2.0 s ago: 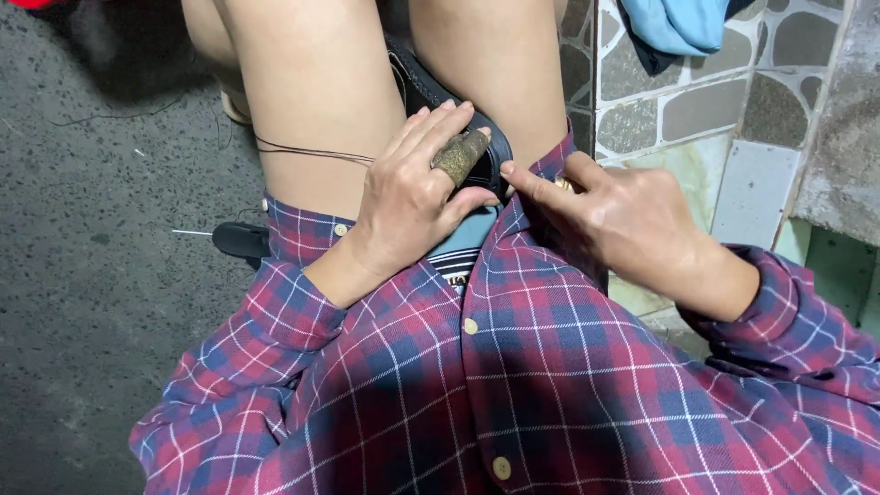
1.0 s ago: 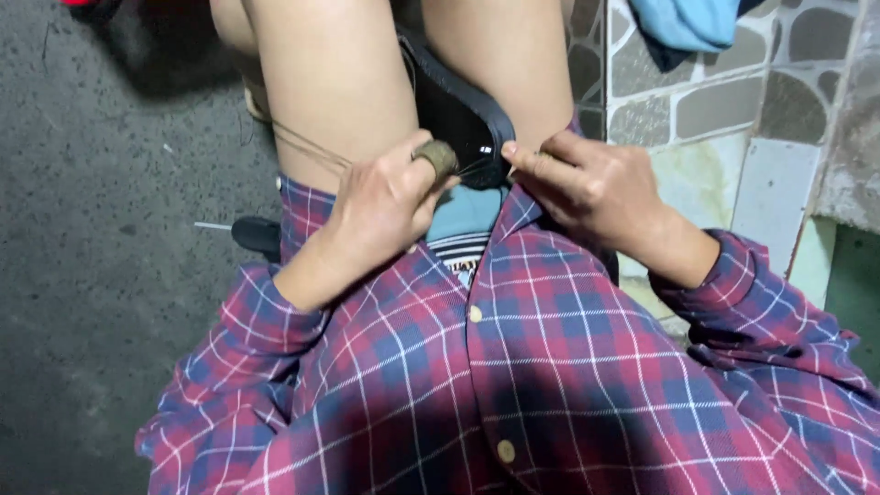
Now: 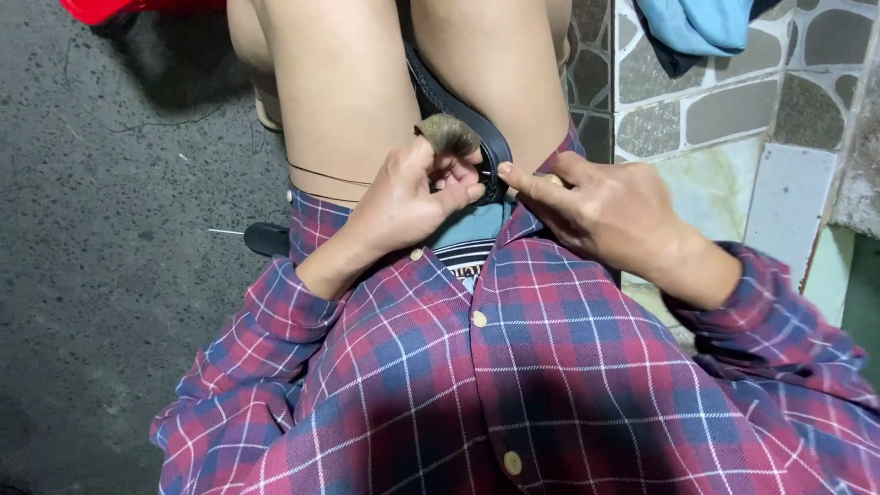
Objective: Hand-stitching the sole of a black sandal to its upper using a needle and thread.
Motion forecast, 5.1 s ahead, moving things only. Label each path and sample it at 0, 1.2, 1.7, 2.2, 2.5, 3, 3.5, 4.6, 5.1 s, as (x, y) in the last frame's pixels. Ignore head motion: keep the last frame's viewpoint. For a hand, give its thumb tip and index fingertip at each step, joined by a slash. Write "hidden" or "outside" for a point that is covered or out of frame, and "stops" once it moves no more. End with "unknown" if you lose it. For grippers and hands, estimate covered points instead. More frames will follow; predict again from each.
black sandal: (461, 117) (460, 123) (460, 119) (461, 125) (461, 123) (462, 138) (462, 138) (468, 136) (453, 108)
wooden-handled stitching awl: (550, 180) (542, 226) (532, 195) (709, 117) (545, 160) (555, 139) (543, 139) (559, 171) (574, 164)
black thread: (338, 179) (362, 168) (355, 166) (362, 173) (355, 172) (307, 161) (328, 143) (275, 104) (290, 133)
left hand: (479, 191)/(480, 165) (508, 194)/(495, 199) (480, 182)/(480, 195) (466, 180)/(458, 162) (475, 199)/(468, 191) outside/(466, 27) outside (466, 164)/(438, 98) (516, 195)/(482, 135)
right hand: (537, 190)/(511, 180) (507, 230)/(502, 223) (532, 210)/(520, 187) (663, 116)/(665, 88) (528, 174)/(533, 157) (519, 175)/(519, 177) (503, 173)/(517, 179) (556, 184)/(514, 154) (555, 191)/(515, 153)

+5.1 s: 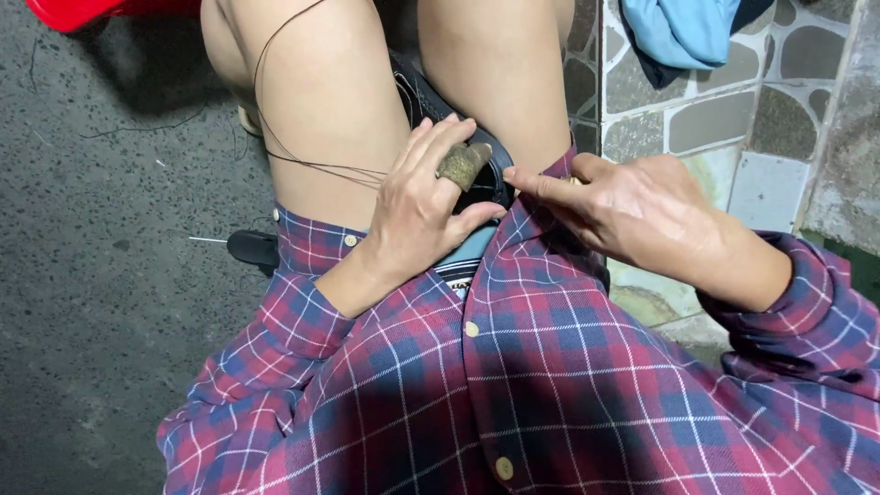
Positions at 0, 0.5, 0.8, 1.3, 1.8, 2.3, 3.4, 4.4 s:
black sandal: (448, 127) (438, 120) (442, 125) (413, 105) (444, 113) (444, 113) (436, 94) (437, 97)
wooden-handled stitching awl: (567, 183) (543, 180) (543, 186) (534, 202) (527, 181) (518, 172) (511, 174) (508, 171)
black thread: (282, 151) (282, 151) (282, 151) (282, 151) (377, 135) (311, 186) stops
left hand: (510, 213)/(476, 153) (504, 211)/(472, 168) (505, 215)/(486, 149) (481, 218)/(479, 165) (427, 206)/(390, 217) (414, 190)/(416, 179) (445, 214)/(452, 204) (440, 164)/(442, 157)
right hand: (548, 208)/(509, 171) (528, 193)/(503, 177) (514, 202)/(510, 195) (513, 215)/(495, 201) (502, 191)/(492, 175) (494, 181)/(484, 164) (484, 184)/(472, 167) (487, 182)/(470, 161)

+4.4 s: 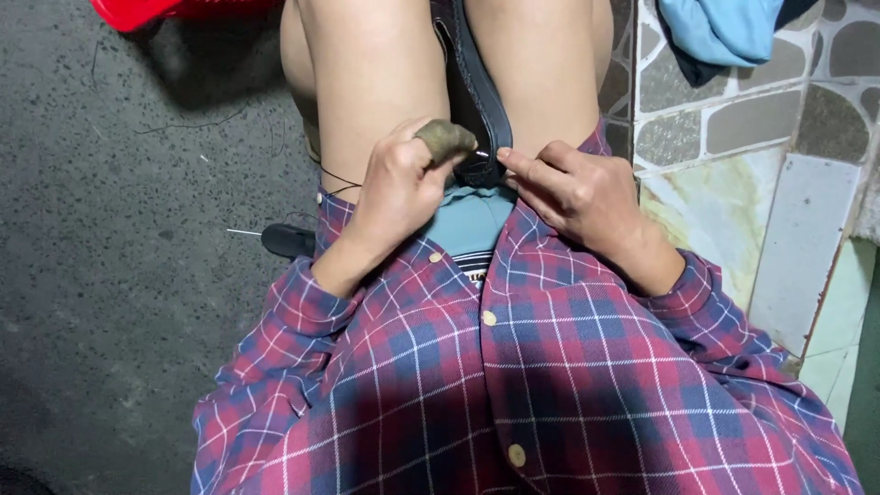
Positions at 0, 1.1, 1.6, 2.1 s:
wooden-handled stitching awl: (539, 166) (541, 165) (544, 166) (612, 192)
black thread: (344, 182) (363, 174) (354, 183) (365, 169)
left hand: (471, 159)/(474, 152) (495, 192)/(507, 193) (484, 174)/(473, 166) (490, 147)/(485, 139)
right hand: (517, 177)/(501, 157) (518, 177)/(504, 156) (520, 177)/(502, 157) (605, 212)/(575, 174)

